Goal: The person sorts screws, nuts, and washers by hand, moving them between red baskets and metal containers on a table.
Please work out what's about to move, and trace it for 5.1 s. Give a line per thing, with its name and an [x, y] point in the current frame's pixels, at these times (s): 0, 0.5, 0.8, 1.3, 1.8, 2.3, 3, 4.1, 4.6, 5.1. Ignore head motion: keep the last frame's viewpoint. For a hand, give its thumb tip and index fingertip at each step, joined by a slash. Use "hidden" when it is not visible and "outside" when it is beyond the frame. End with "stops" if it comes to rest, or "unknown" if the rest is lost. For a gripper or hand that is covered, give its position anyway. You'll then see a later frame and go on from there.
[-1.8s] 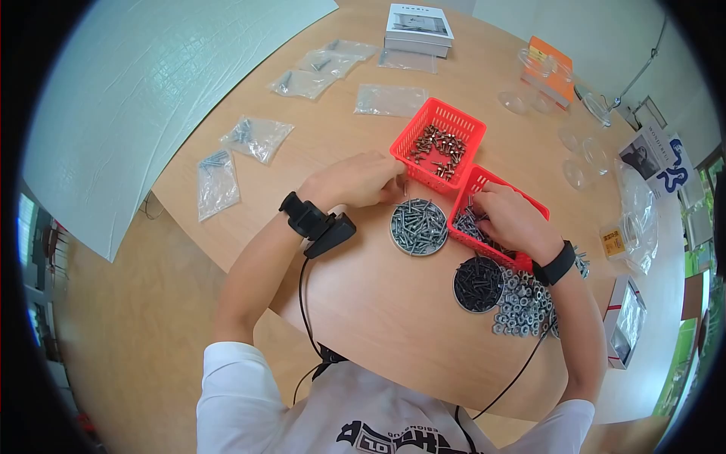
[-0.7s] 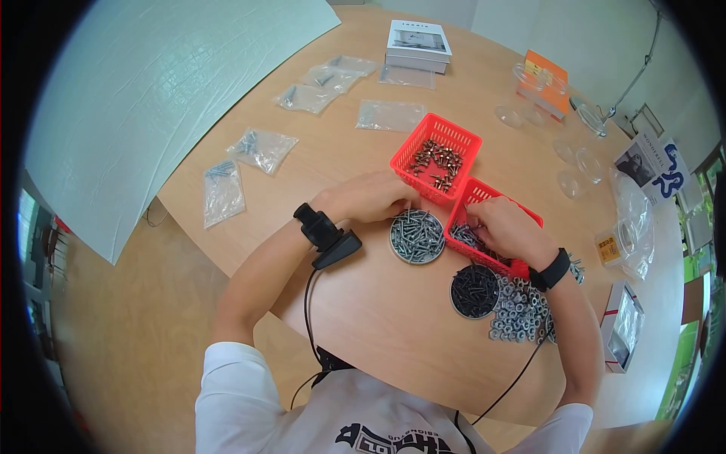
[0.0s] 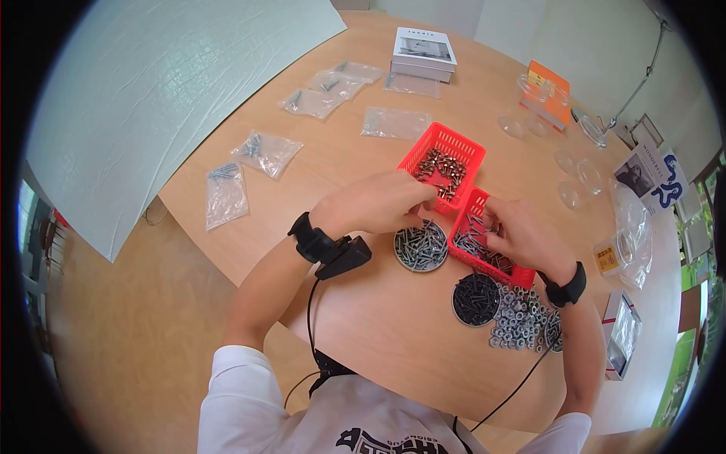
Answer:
left hand: [419, 224]/[420, 209] [443, 153]/[435, 132] [441, 152]/[428, 133] [439, 154]/[425, 135] [438, 153]/[426, 132] [457, 175]/[447, 158] [457, 179]/[449, 163] [428, 147]/[416, 126] [423, 141]/[407, 120] [419, 142]/[406, 120]
right hand: [492, 232]/[494, 223] [433, 214]/[429, 208] [420, 218]/[420, 211] [420, 224]/[417, 216] [423, 216]/[421, 205] [484, 237]/[485, 224] [467, 243]/[467, 232] [437, 227]/[433, 222] [429, 227]/[423, 223] [424, 225]/[422, 221]

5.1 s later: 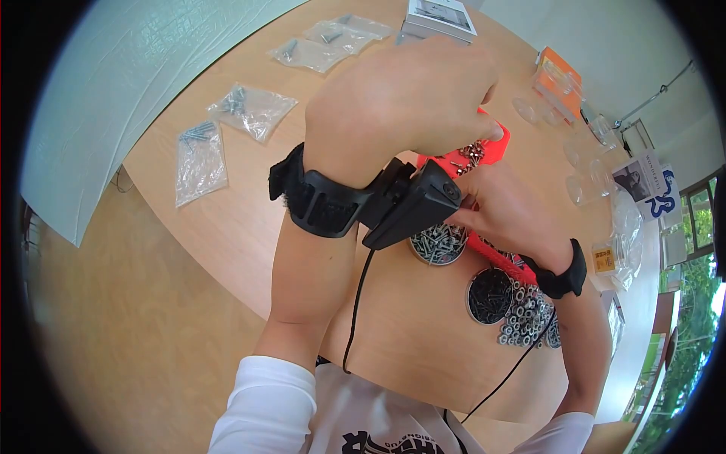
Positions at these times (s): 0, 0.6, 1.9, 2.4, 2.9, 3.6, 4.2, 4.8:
silver screw: hidden hidden hidden hidden hidden hidden [503, 223] [480, 222]
left hand: [479, 120]/[460, 88] [480, 120]/[460, 88] [479, 118]/[459, 87] [476, 117]/[455, 87] [478, 119]/[461, 90] [494, 138]/[475, 114] [490, 141]/[476, 111] [481, 128]/[467, 97]
right hand: [456, 218]/[454, 213] [449, 243]/[449, 241] [469, 282]/[468, 274] [462, 274]/[465, 266] [530, 239]/[528, 225] [492, 243]/[490, 226] [502, 232]/[496, 218] [478, 234]/[474, 217]

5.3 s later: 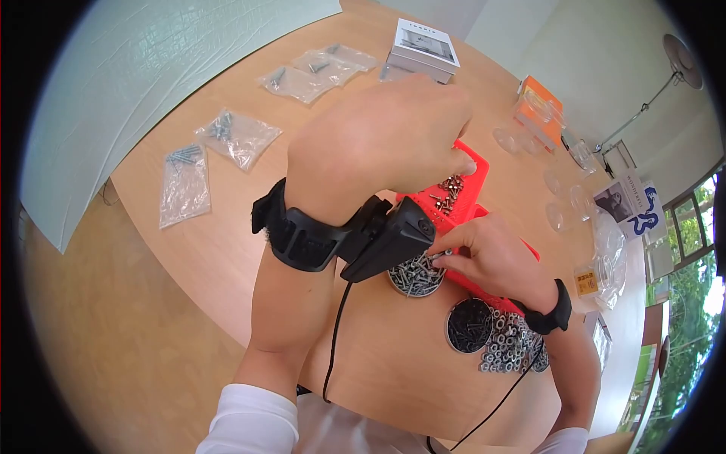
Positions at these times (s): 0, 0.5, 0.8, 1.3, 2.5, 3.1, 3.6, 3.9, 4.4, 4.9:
red basket of bronze screws: [449, 187] [449, 187] [449, 187] [449, 187] [449, 187] [445, 176] [443, 165] stops
silver screw: hidden hidden hidden hidden hidden hidden [423, 229] [421, 232] [413, 216] [402, 221]
left hand: [452, 155]/[433, 125] [452, 155]/[431, 129] [445, 149]/[433, 133] [456, 157]/[439, 131] [450, 170]/[445, 154] [422, 230]/[423, 229] [410, 220]/[413, 217] [405, 230]/[422, 223] [403, 227]/[415, 215] [396, 228]/[397, 215]
right hand: [440, 264]/[437, 253] [433, 269]/[433, 259] [442, 253]/[445, 244] [437, 236]/[442, 241] [460, 235]/[467, 227] [510, 278]/[512, 268] [504, 274]/[506, 267] [501, 276]/[504, 268] [499, 280]/[502, 272] [508, 283]/[511, 276]

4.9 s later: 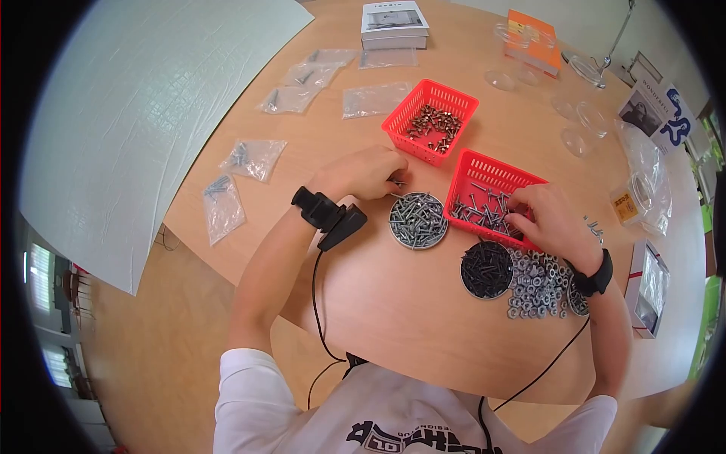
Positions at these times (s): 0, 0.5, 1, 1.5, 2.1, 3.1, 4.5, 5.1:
left hand: [395, 192]/[394, 180] [407, 204]/[413, 192] [426, 217]/[438, 193] [488, 210]/[497, 192] [502, 217]/[503, 210] [499, 209]/[502, 207] [511, 222]/[500, 215] [568, 170]/[558, 163]
right hand: [511, 218]/[515, 211] [570, 206]/[572, 203] [603, 231]/[603, 228] [592, 218]/[593, 212] [549, 205]/[549, 202] [534, 204]/[532, 194] [465, 310]/[475, 281] [437, 280]/[428, 263]

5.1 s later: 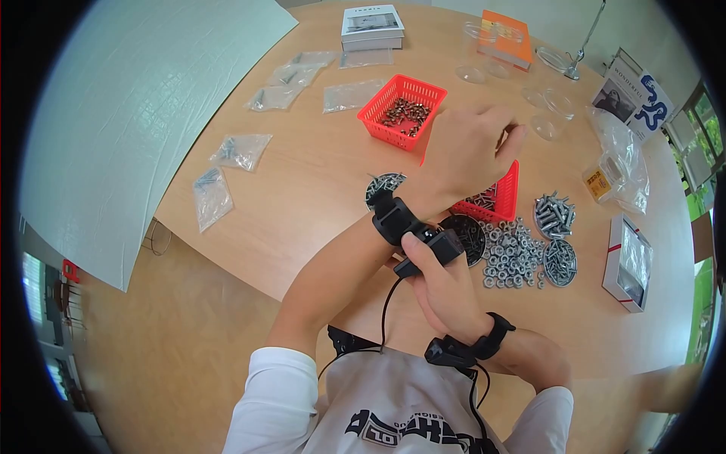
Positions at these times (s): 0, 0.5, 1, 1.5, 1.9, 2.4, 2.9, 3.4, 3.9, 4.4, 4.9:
left hand: [520, 134]/[511, 129] [515, 104]/[512, 120] [538, 116]/[526, 128] [522, 93]/[515, 112] [495, 83]/[494, 106] [514, 91]/[504, 104] [472, 170]/[471, 163] [452, 196]/[458, 186] [438, 192]/[448, 186] [448, 191]/[454, 191] [448, 193]/[446, 189]
right hand: [405, 234]/[397, 223] [417, 240]/[402, 215] [442, 217]/[411, 204] [414, 228]/[415, 202] [421, 217]/[419, 199] [430, 243]/[432, 209] [527, 188]/[525, 179] [484, 186]/[482, 189] [478, 188]/[474, 189] [479, 186]/[479, 185] [481, 185]/[482, 185]

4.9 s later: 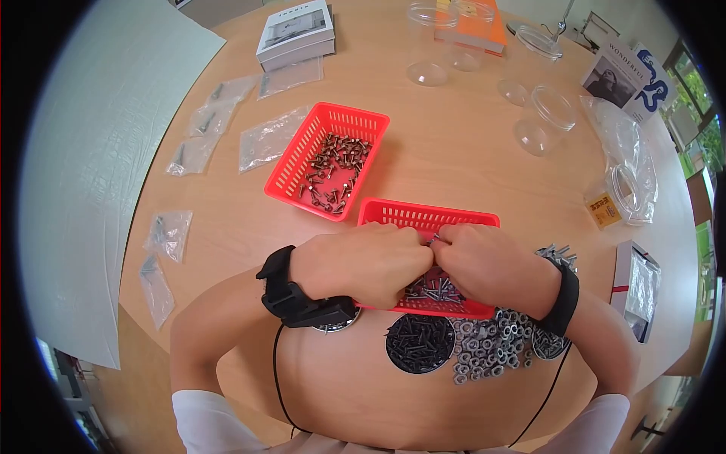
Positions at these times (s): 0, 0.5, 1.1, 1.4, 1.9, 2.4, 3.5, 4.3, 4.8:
left hand: [397, 286]/[396, 278] [397, 286]/[398, 272] [394, 269]/[407, 258] [403, 287]/[420, 281] [405, 285]/[399, 279] [410, 310]/[414, 302] [402, 352]/[418, 340] [438, 296]/[451, 290] [455, 286]/[448, 277]
right hand: [446, 264]/[448, 260] [451, 266]/[450, 261] [471, 267]/[476, 263] [495, 316]/[484, 300] [502, 321]/[492, 303] [490, 351]/[483, 337] [512, 322]/[509, 312] [519, 281]/[512, 255] [520, 288]/[516, 253]

